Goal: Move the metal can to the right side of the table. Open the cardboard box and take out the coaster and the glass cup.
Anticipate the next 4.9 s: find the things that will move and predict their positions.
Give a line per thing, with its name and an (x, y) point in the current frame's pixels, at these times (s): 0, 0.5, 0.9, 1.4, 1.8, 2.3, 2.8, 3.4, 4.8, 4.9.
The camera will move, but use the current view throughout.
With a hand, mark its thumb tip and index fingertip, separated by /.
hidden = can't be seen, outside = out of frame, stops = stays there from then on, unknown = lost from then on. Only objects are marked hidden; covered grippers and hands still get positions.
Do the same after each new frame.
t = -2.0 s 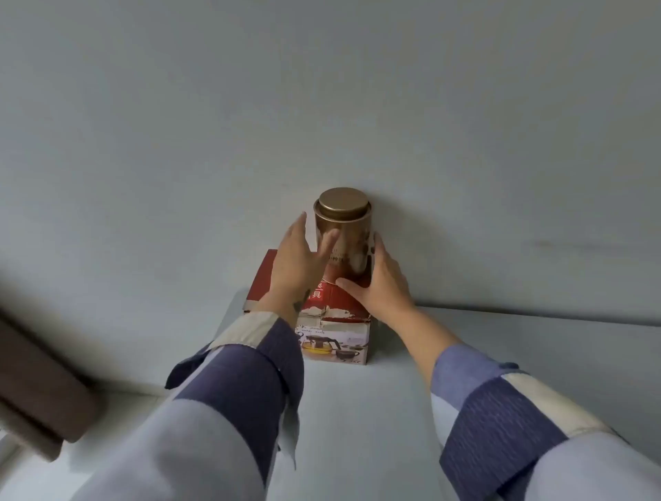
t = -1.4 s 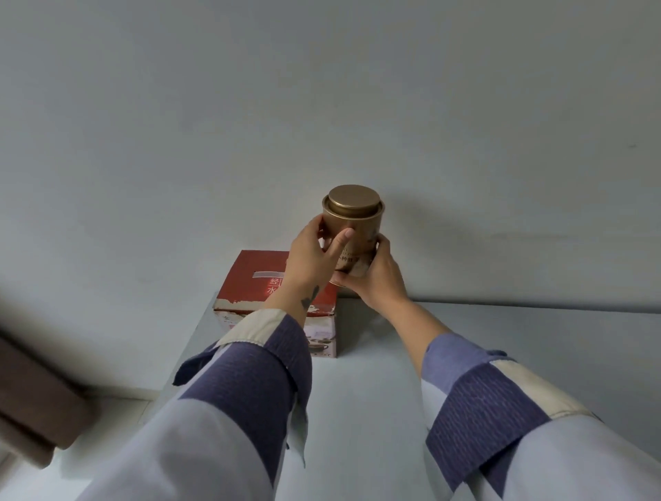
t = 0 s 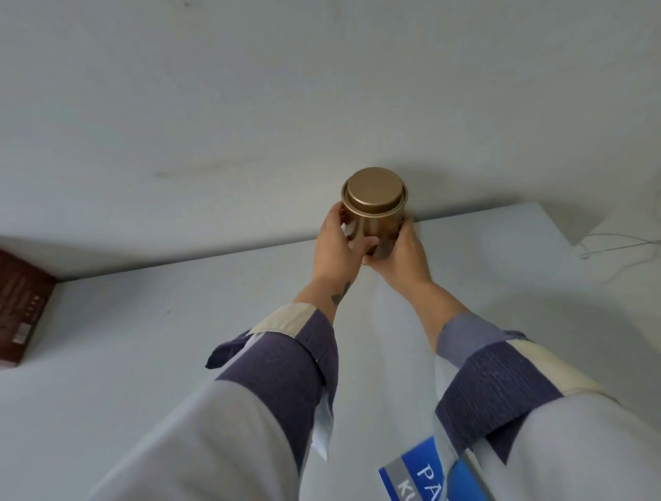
red cardboard box: (21, 308) (21, 308) (21, 308) (21, 308) (21, 308) outside outside outside outside outside
left hand: (373, 240)/(350, 206) (350, 248)/(318, 204) (184, 286)/(188, 236) outside outside outside outside outside outside outside
right hand: (355, 255)/(388, 213) (363, 270)/(403, 231) (261, 284)/(276, 238) outside outside outside outside outside outside outside

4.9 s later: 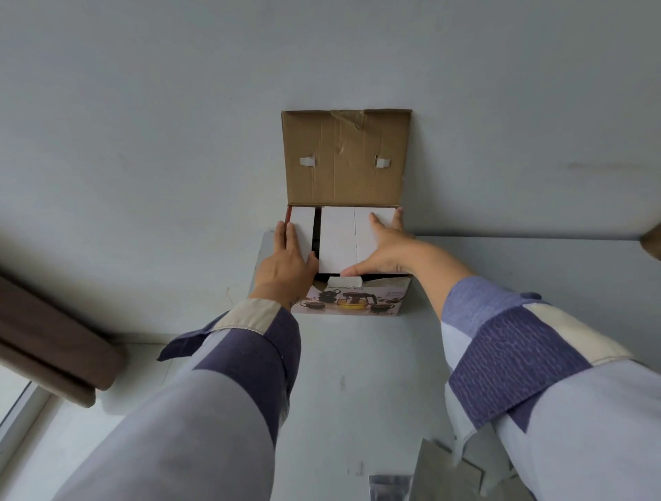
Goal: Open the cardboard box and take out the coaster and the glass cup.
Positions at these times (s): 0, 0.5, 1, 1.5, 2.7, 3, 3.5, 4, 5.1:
round wooden coaster stack: hidden (371, 233) (371, 233) (371, 233) (460, 229) (553, 269) (588, 253) (582, 241) (589, 244)
left hand: (311, 250)/(289, 222) (308, 254)/(285, 226) (309, 253)/(287, 227) (269, 250)/(273, 253) (396, 244)/(392, 225) (514, 308)/(510, 283) (536, 327)/(514, 297) (537, 327)/(515, 294) (286, 265)/(265, 241)
right hand: (340, 276)/(372, 212) (435, 238)/(438, 242) (418, 271)/(400, 301) (406, 247)/(408, 234) (445, 244)/(461, 219) (542, 281)/(555, 259) (576, 263)/(594, 248) (566, 255)/(581, 234) (344, 254)/(328, 248)

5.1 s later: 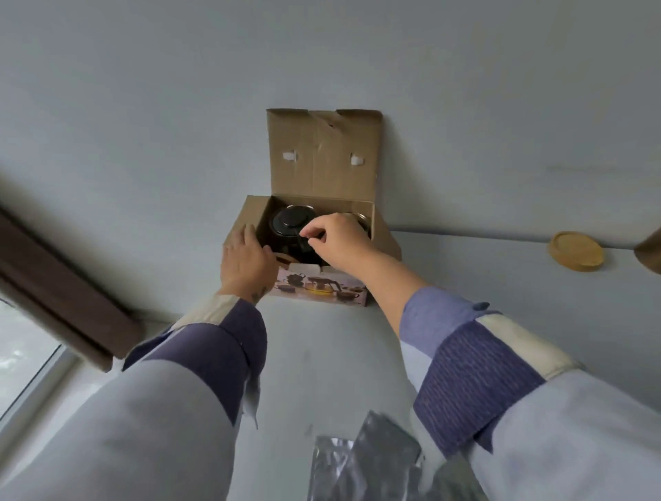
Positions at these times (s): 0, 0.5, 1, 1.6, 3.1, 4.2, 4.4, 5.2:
round wooden coaster stack: (286, 258) (278, 259) (280, 261) (292, 222) (498, 243) stops
left hand: (264, 244)/(250, 223) (259, 254)/(250, 227) (260, 254)/(251, 228) (274, 224)/(264, 209) (449, 308)/(440, 286) (358, 241)/(361, 217) (314, 243)/(296, 212) (311, 260)/(282, 226)
right hand: (313, 237)/(301, 231) (277, 257)/(282, 251) (286, 252)/(286, 258) (299, 215)/(294, 202) (479, 254)/(494, 243) (405, 246)/(401, 232) (344, 249)/(353, 233) (332, 278)/(355, 242)

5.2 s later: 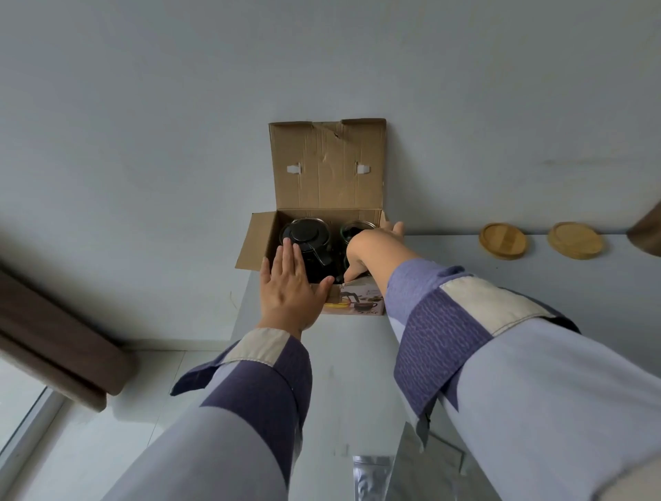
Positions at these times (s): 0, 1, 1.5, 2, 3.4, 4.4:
glass cup with black handle: (356, 262) (439, 243) (537, 300) (548, 314) stops
glass cup with black handle: hidden (365, 269) (365, 269) (365, 269) hidden (357, 241)
left hand: (328, 272)/(294, 240) (329, 271)/(298, 241) (472, 326)/(458, 290) (480, 350)/(461, 317) (313, 265)/(288, 234) (313, 265)/(289, 235)
right hand: (349, 289)/(366, 249) (418, 244)/(450, 222) (515, 304)/(544, 288) (527, 321)/(559, 304) (354, 269)/(357, 266) (335, 255)/(369, 219)

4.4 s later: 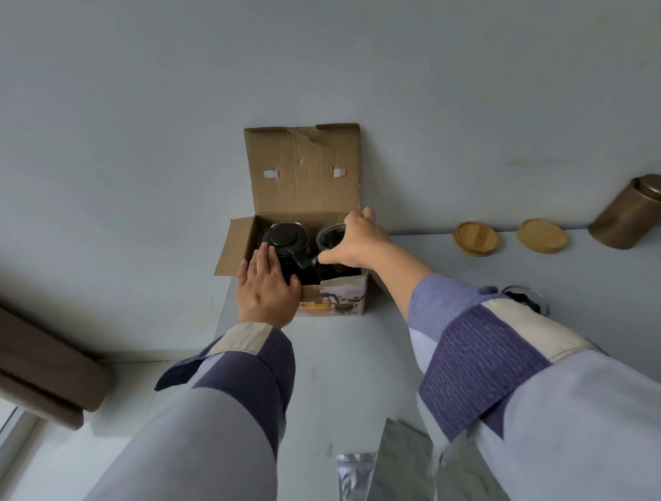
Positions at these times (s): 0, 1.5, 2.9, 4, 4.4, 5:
glass cup with black handle: (336, 245) (552, 364) hidden hidden hidden (549, 366)
glass cup with black handle: (338, 240) (338, 240) (337, 243) (361, 225) (434, 242) (583, 294)
left hand: (293, 270)/(269, 241) (465, 371)/(443, 332) (303, 256)/(282, 228) (303, 258)/(281, 233) (335, 238)/(318, 220) (474, 329)/(454, 304)
right hand: (315, 259)/(347, 223) (532, 377)/(562, 346) (337, 257)/(352, 230) (341, 240)/(371, 202) (415, 253)/(451, 218) (567, 302)/(603, 279)

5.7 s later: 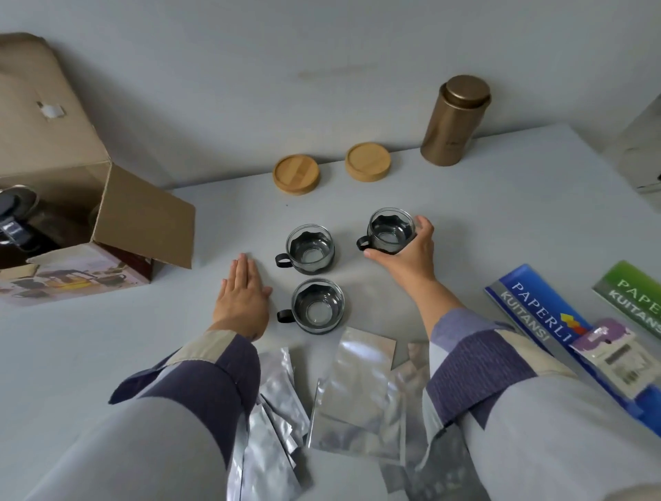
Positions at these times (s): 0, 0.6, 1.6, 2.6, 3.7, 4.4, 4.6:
glass cup with black handle: (94, 220) (94, 220) hidden (39, 178) (392, 291) (390, 312) (390, 312)
left hand: (264, 283)/(247, 256) (198, 247)/(205, 206) (1, 243)/outside (3, 246)/outside (267, 315)/(250, 281) (261, 316)/(251, 280) (227, 304)/(233, 283)
right hand: (364, 252)/(415, 221) (329, 219)/(344, 189) (101, 224)/(102, 192) (33, 203)/(81, 147) (364, 295)/(410, 264) (373, 307)/(427, 243) (347, 285)/(364, 218)

